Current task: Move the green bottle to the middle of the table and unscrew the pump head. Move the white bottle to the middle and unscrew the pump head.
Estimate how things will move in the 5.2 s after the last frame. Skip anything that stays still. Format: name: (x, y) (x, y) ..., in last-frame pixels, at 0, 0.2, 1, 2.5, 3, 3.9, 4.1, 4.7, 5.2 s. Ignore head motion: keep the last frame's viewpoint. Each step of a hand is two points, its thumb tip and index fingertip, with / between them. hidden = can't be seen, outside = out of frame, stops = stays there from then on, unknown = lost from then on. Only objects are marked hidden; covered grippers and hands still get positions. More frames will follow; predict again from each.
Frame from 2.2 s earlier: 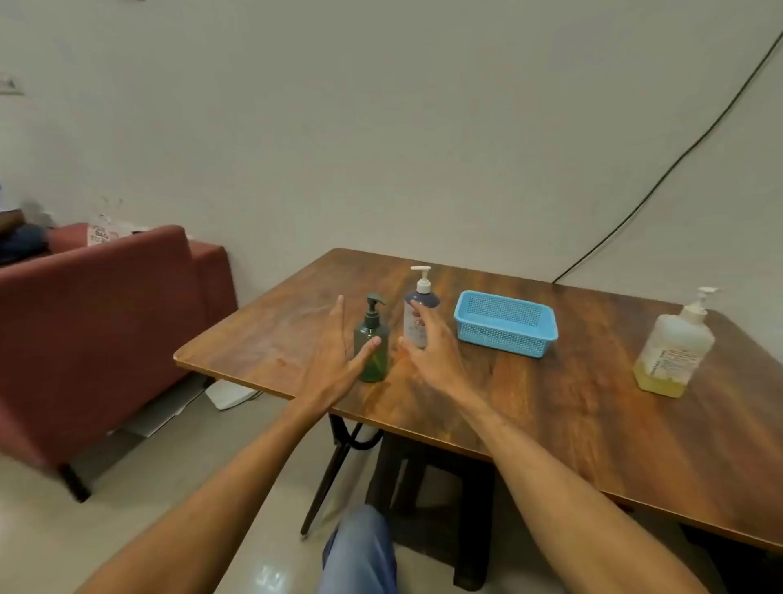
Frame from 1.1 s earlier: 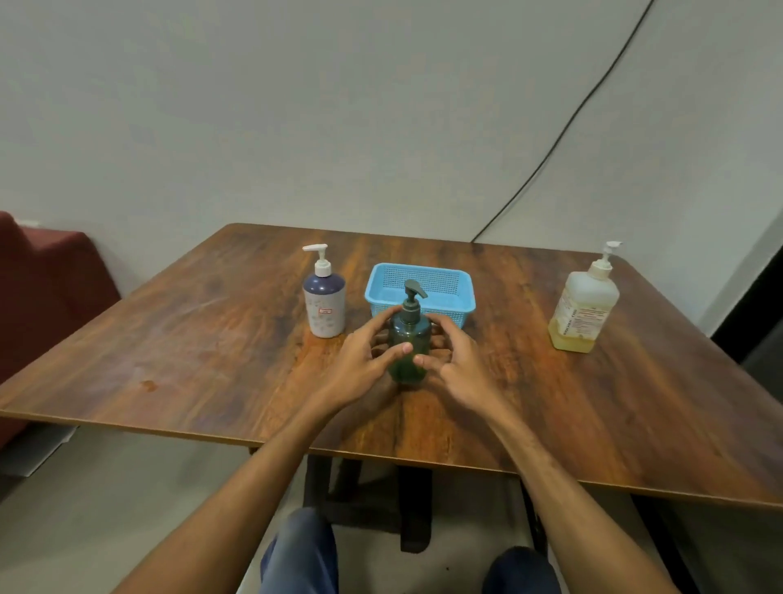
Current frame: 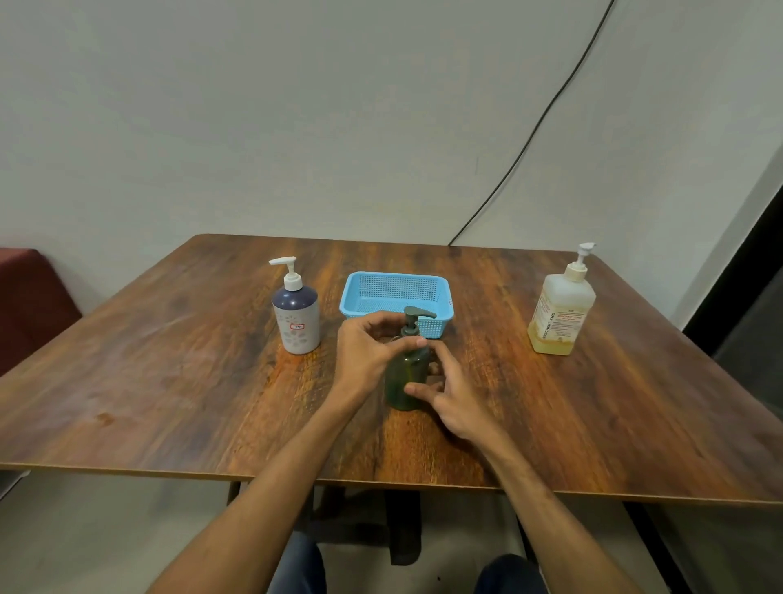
green pump head with tube: (411, 328) (411, 327) (412, 327) (395, 255) (337, 279) (319, 400) (318, 400) (322, 396) (325, 393)
left hand: (422, 339)/(410, 317) (429, 334)/(416, 308) (412, 339)/(411, 315) (419, 264)/(392, 251) (355, 290)/(338, 268) (311, 407)/(334, 399) (307, 409)/(335, 399) (368, 339)/(392, 311) (551, 291)/(548, 257)
right hand: (405, 381)/(412, 337) (406, 383)/(415, 336) (405, 384)/(413, 338) (403, 385)/(411, 342) (403, 386)/(411, 339) (404, 387)/(416, 342) (404, 386)/(415, 340) (447, 354)/(463, 311) (587, 292)/(614, 268)

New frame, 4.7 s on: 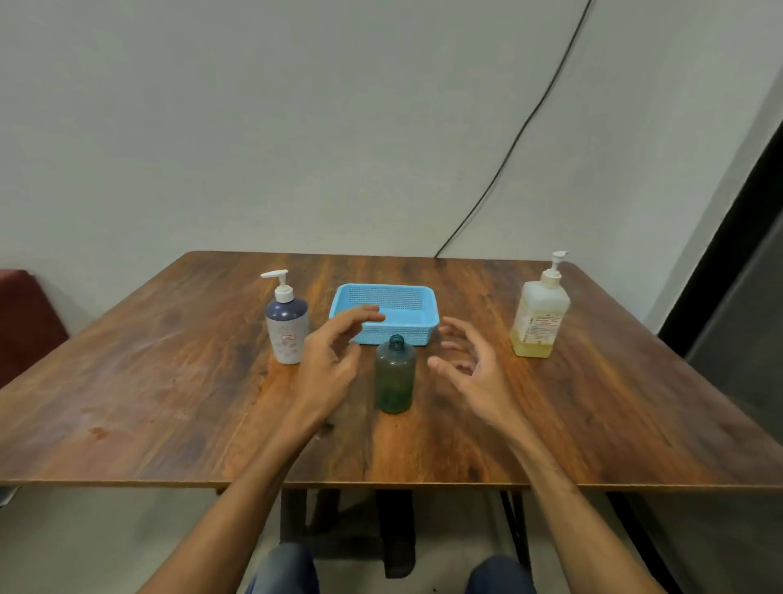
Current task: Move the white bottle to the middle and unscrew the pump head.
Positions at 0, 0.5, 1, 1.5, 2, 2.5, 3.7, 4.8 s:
white bottle: (540, 318) (540, 318) (541, 318) (538, 317) (511, 374) (508, 380) stops
white pump head with tube: (551, 277) (551, 277) (548, 277) (548, 270) (520, 322) stops
left hand: (356, 345)/(377, 318) (525, 296)/(521, 265) (548, 315)/(525, 279) (541, 307)/(527, 269) (511, 368)/(498, 322) (511, 377)/(490, 328) stops
right hand: (431, 358)/(445, 317) (557, 296)/(580, 274) (536, 325)/(551, 289) (535, 325)/(548, 284) (509, 383)/(522, 335) (511, 375)/(530, 327) (515, 335)/(519, 312) (497, 341)/(515, 319)

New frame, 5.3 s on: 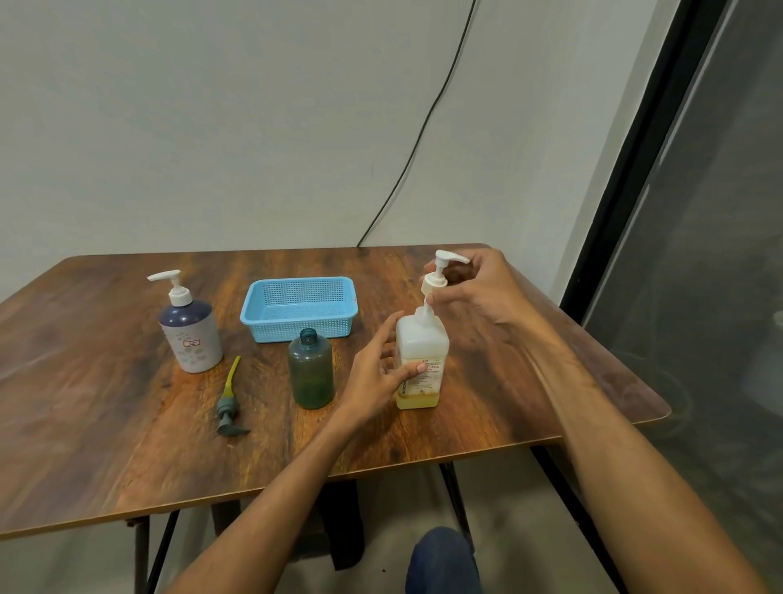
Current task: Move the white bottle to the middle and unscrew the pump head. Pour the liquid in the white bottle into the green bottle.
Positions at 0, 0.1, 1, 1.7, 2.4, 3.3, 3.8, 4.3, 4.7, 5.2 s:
white bottle: (421, 360) (421, 360) (421, 360) (421, 361) (421, 361) (419, 361) (421, 360) (419, 361) (397, 356) (370, 334)
white pump head with tube: (434, 283) (437, 272) (491, 201) (477, 333) (471, 376) (455, 384) stops
left hand: (424, 362)/(400, 312) (424, 363)/(400, 312) (424, 364)/(402, 312) (424, 365)/(399, 311) (425, 365)/(401, 312) (368, 344)/(340, 299) (332, 375)/(279, 334) (331, 379)/(298, 339) (332, 380)/(297, 336) (322, 376)/(288, 329)
right hand: (429, 304)/(433, 274) (431, 293)/(435, 265) (477, 224)/(486, 192) (463, 338)/(472, 330) (456, 380)/(466, 369) (415, 377)/(446, 314) (397, 384)/(428, 329) (394, 382)/(427, 328) (376, 383)/(401, 323) (363, 370)/(368, 304)

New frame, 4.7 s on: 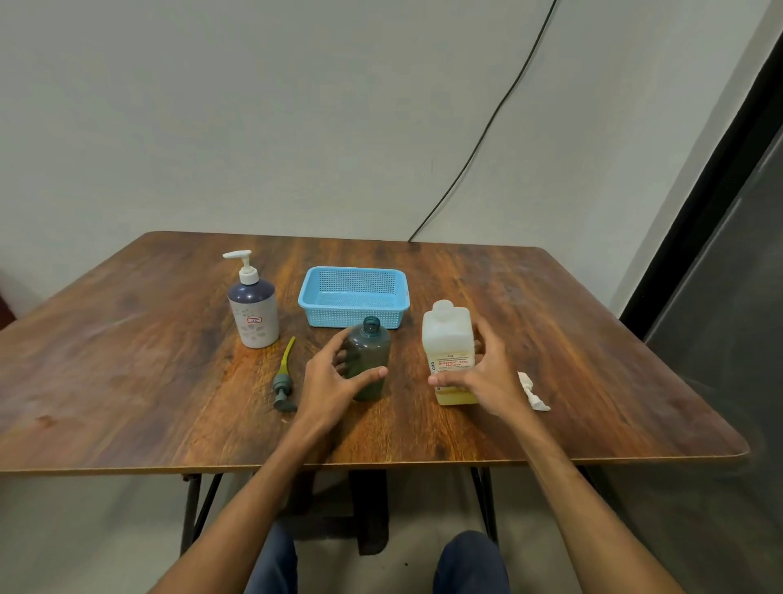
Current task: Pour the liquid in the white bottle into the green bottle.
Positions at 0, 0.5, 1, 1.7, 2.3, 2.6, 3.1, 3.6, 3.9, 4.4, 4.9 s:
green bottle: (368, 359) (349, 354) (341, 356) (341, 359) (344, 360) stops
white bottle: (450, 354) (425, 329) (418, 322) (419, 317) stops
left hand: (385, 370)/(354, 324) (377, 364)/(346, 316) (371, 364)/(341, 313) (374, 367)/(344, 314) (379, 367)/(348, 315) stops
right hand: (427, 378)/(456, 321) (415, 364)/(425, 299) (420, 366)/(418, 295) (430, 344)/(423, 287) (436, 341)/(429, 284) (439, 341)/(429, 284) (442, 340)/(429, 282) (440, 338)/(428, 281) stops

